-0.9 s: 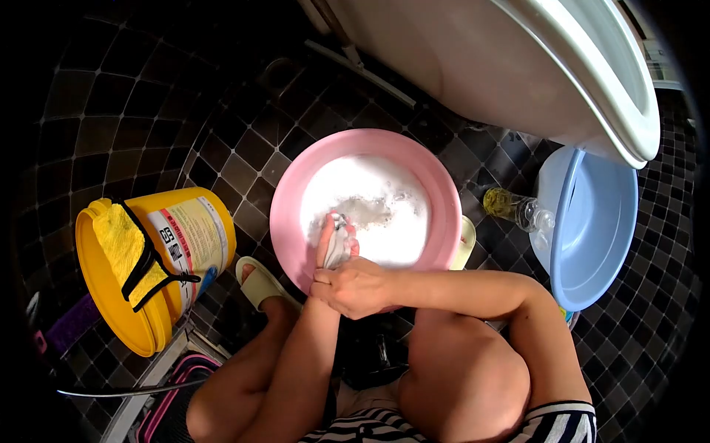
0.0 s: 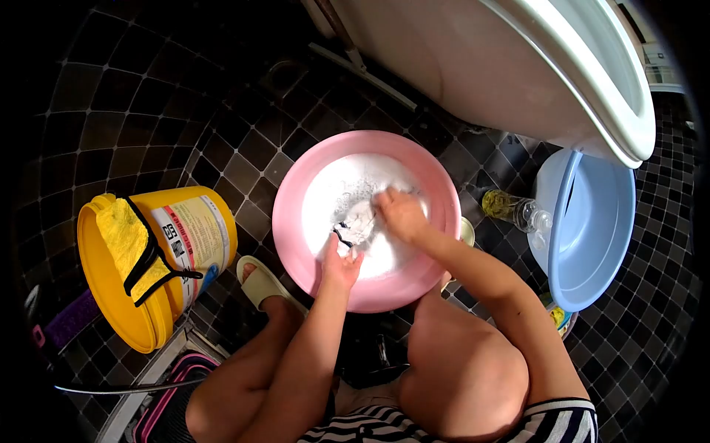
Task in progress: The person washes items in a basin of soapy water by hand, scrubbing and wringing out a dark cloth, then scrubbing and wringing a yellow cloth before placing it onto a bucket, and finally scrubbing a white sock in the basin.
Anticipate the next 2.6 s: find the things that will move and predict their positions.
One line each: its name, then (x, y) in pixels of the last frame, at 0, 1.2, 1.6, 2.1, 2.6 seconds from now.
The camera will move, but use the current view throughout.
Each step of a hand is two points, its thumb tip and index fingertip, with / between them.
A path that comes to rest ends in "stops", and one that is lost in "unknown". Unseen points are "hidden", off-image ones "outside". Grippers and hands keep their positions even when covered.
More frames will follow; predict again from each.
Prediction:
white sock with dark stripes: (356, 224) (347, 231) (353, 215) (352, 221) (344, 235)
left hand: (331, 232)/(342, 230) (333, 220)/(349, 218) (323, 214)/(340, 209) (329, 220)/(344, 220) (337, 218)/(358, 215)
right hand: (382, 209)/(380, 197) (336, 249)/(348, 248) (371, 199)/(374, 197) (370, 219)/(369, 210) (333, 252)/(343, 247)

